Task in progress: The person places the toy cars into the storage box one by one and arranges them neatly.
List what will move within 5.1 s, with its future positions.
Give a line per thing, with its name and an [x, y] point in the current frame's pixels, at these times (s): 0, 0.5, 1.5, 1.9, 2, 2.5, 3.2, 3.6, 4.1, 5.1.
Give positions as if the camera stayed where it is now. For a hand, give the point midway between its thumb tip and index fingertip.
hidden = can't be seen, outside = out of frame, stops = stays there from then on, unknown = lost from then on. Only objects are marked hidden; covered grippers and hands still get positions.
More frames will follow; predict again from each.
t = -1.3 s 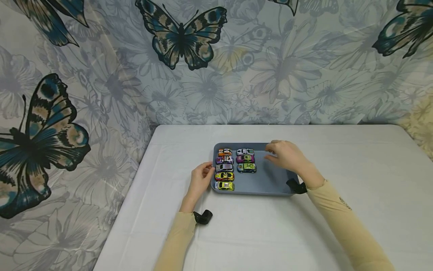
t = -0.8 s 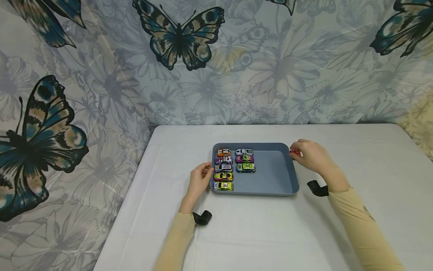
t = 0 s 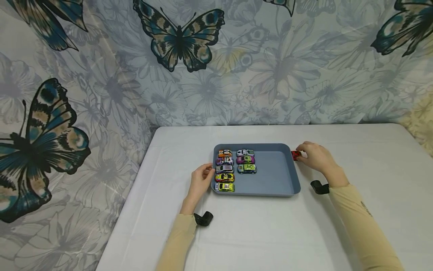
red toy car: [298, 156] [298, 155] [302, 151] [293, 152] [289, 153] [271, 162] [252, 174] [247, 176] [246, 177] hidden
right hand: [303, 156] [303, 156] [312, 152] [302, 154] [299, 155] [280, 164] [260, 175] [256, 178] [253, 178] unknown

